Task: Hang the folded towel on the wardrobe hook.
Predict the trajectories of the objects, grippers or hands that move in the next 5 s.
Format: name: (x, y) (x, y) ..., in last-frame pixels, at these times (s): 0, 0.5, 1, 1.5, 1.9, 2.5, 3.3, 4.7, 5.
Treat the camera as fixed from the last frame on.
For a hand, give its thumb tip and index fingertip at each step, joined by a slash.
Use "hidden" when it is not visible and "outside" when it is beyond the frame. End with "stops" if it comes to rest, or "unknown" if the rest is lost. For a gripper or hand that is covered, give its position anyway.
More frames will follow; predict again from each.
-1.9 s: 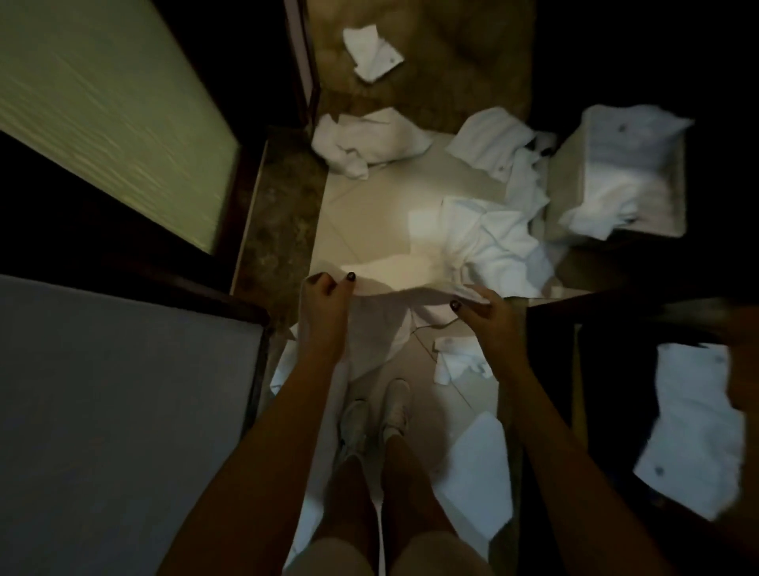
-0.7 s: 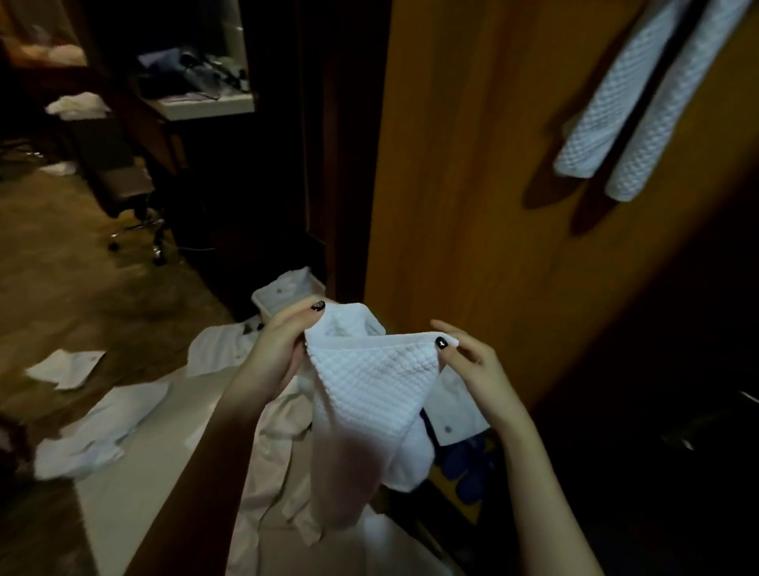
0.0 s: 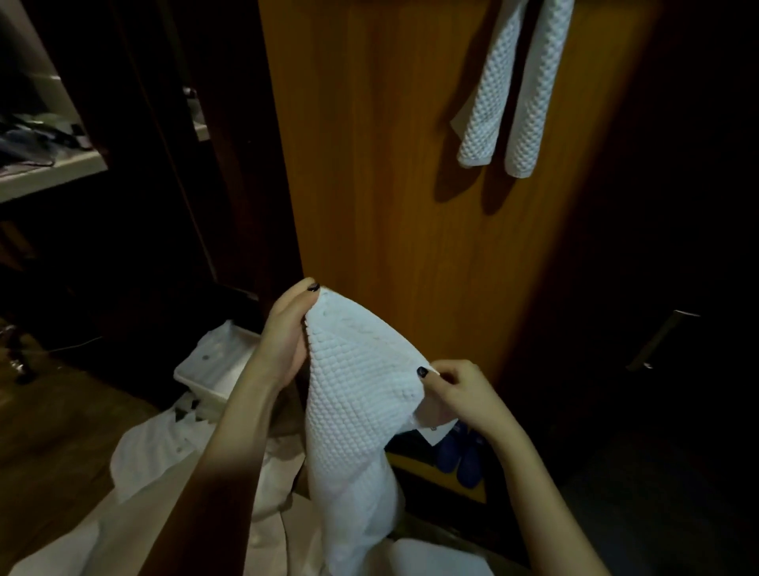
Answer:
white textured towel: (353, 422) (361, 406) (417, 384) (385, 372) (419, 360) (487, 338) (407, 322) (445, 381) (440, 369)
left hand: (322, 289)/(337, 292) (329, 313)/(342, 300) (377, 282)/(372, 291) (358, 253)/(357, 263) (315, 242)/(319, 240) (418, 290)/(396, 291) (368, 203)/(378, 179) (465, 281)/(452, 273) (459, 291)/(438, 273)
right hand: (417, 368)/(435, 395) (419, 309)/(426, 331) (495, 300)/(503, 323) (493, 316)/(496, 325) (477, 271)/(482, 276) (562, 233)/(570, 236) (536, 209)/(550, 219) (522, 291)/(527, 296) (534, 271)/(528, 272)

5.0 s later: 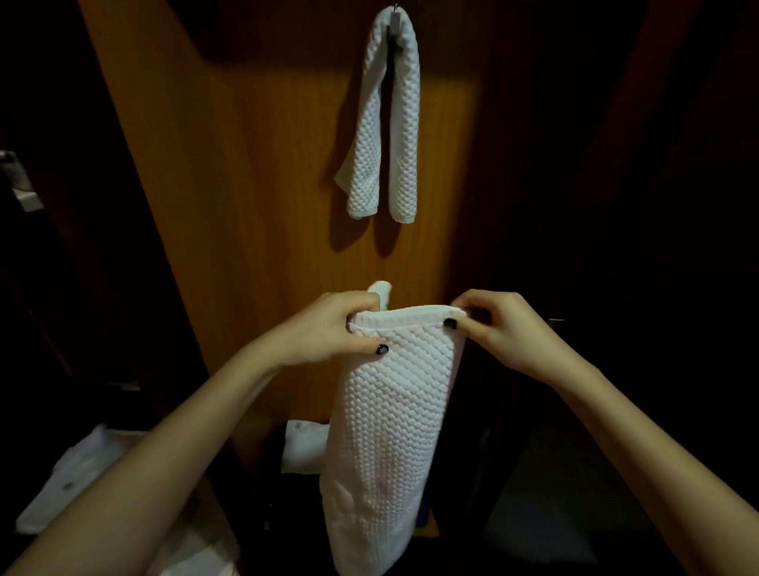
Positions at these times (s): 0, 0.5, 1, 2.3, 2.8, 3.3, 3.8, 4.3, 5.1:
white textured towel: (385, 433) (349, 419) (341, 415) (384, 378) (394, 356) (368, 352) (371, 358) (358, 343) (377, 363)
left hand: (387, 349)/(363, 336) (365, 322)/(324, 313) (327, 282)/(292, 294) (376, 294)/(378, 266) (392, 256)/(391, 226) (359, 250)/(352, 217) (357, 254)/(347, 222) (347, 231)/(339, 202) (365, 340)/(372, 324)
right hand: (447, 316)/(442, 318) (392, 295)/(393, 301) (372, 277)/(383, 286) (413, 199)/(421, 198) (426, 327)/(446, 312) (393, 333)/(412, 348) (399, 328)/(406, 325) (391, 314)/(397, 330) (396, 284)/(409, 298)

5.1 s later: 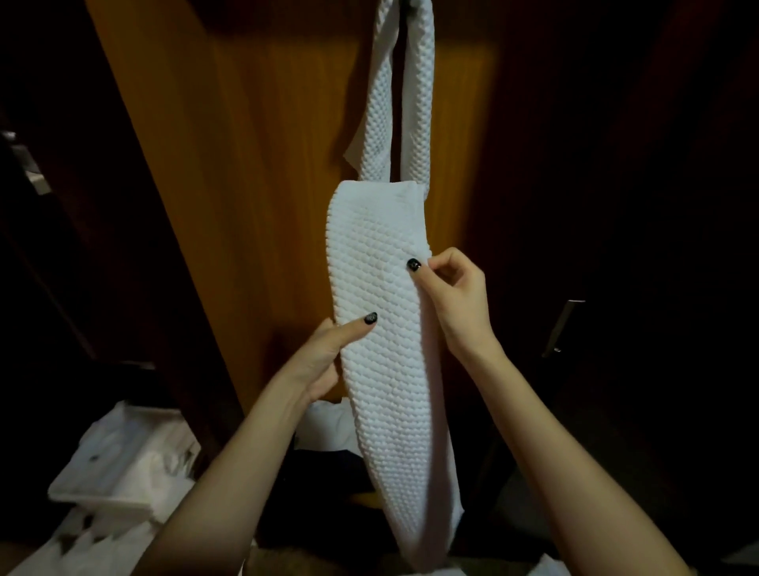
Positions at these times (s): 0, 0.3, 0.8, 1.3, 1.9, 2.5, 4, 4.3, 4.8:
white textured towel: (389, 344) (386, 322) (372, 317) (376, 316) (374, 311) (379, 326) (378, 307) (378, 305) (409, 373)
left hand: (376, 321)/(384, 304) (375, 289)/(384, 270) (364, 238)/(371, 223) (362, 225)/(370, 207) (357, 240)/(378, 218) (338, 243)/(353, 226) (337, 214)/(363, 203) (343, 206)/(354, 196) (367, 292)/(382, 292)
right hand: (409, 263)/(423, 277) (424, 252)/(418, 267) (410, 287)/(412, 288) (431, 283)/(426, 289) (410, 262)/(410, 265) (406, 241)/(391, 245) (410, 335)/(418, 337) (411, 336)/(431, 335) (419, 292)/(430, 307)

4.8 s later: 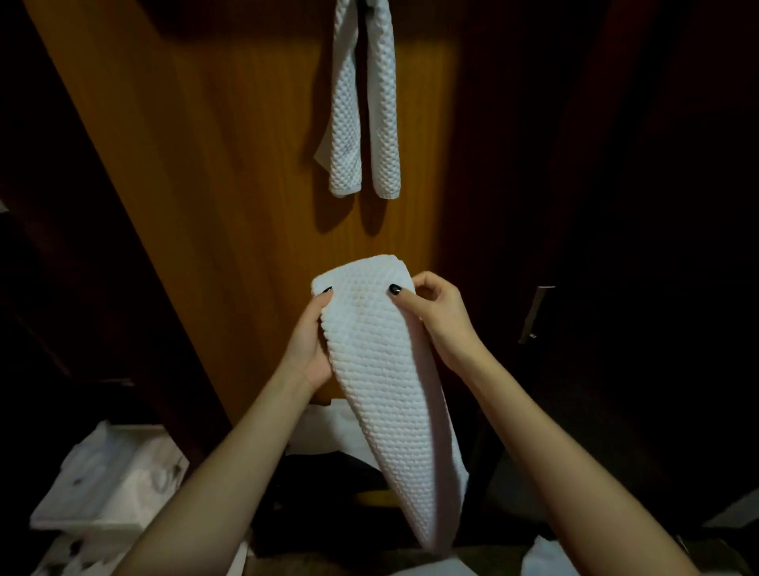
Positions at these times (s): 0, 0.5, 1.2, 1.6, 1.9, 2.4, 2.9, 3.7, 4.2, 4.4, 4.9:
white textured towel: (385, 368) (363, 303) (362, 294) (362, 302) (357, 303) (390, 282) (393, 132) outside outside (358, 46) (361, 62)
left hand: (340, 292)/(356, 291) (326, 233)/(351, 231) (301, 220)/(309, 197) (311, 212)/(321, 195) (310, 215)/(323, 204) (341, 203)/(354, 188) (315, 70)/(304, 60) outside (314, 1)/(319, 8) (313, 24)/(317, 22) outside
right hand: (390, 288)/(402, 302) (399, 336)/(386, 339) (403, 325)/(412, 337) (415, 334)/(424, 364) (408, 348)/(404, 356) (417, 261)/(407, 278) (455, 119)/(474, 153) outside (399, 0)/(397, 26) outside outside

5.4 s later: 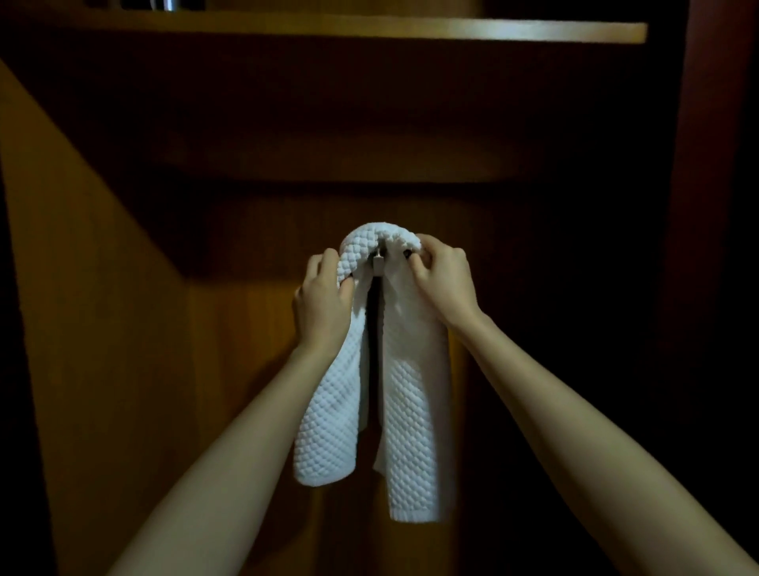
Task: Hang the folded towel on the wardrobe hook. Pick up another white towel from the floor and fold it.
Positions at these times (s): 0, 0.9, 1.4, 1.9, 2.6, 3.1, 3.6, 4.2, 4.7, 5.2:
white textured towel: (377, 344) (383, 346) (384, 350) (379, 364) hidden hidden hidden hidden hidden hidden
left hand: (346, 275)/(339, 272) (357, 398)/(346, 397) (359, 432)/(341, 412) (343, 517)/(319, 477) unknown
right hand: (416, 252)/(405, 248) (400, 408)/(412, 372) (408, 439)/(407, 406) (399, 523)/(420, 463) outside unknown

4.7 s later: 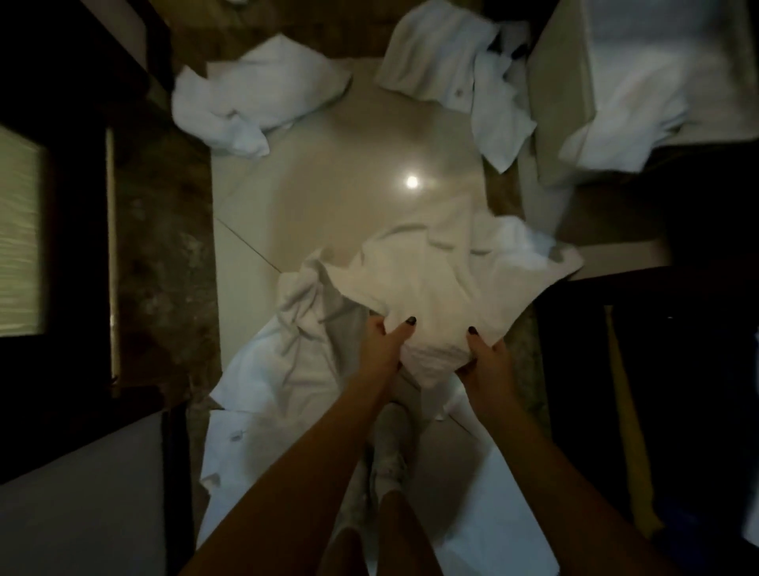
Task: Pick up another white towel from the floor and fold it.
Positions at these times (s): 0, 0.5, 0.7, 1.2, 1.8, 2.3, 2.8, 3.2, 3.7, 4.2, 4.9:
white textured towel: (445, 279) (697, 416) hidden hidden hidden hidden hidden hidden hidden hidden hidden

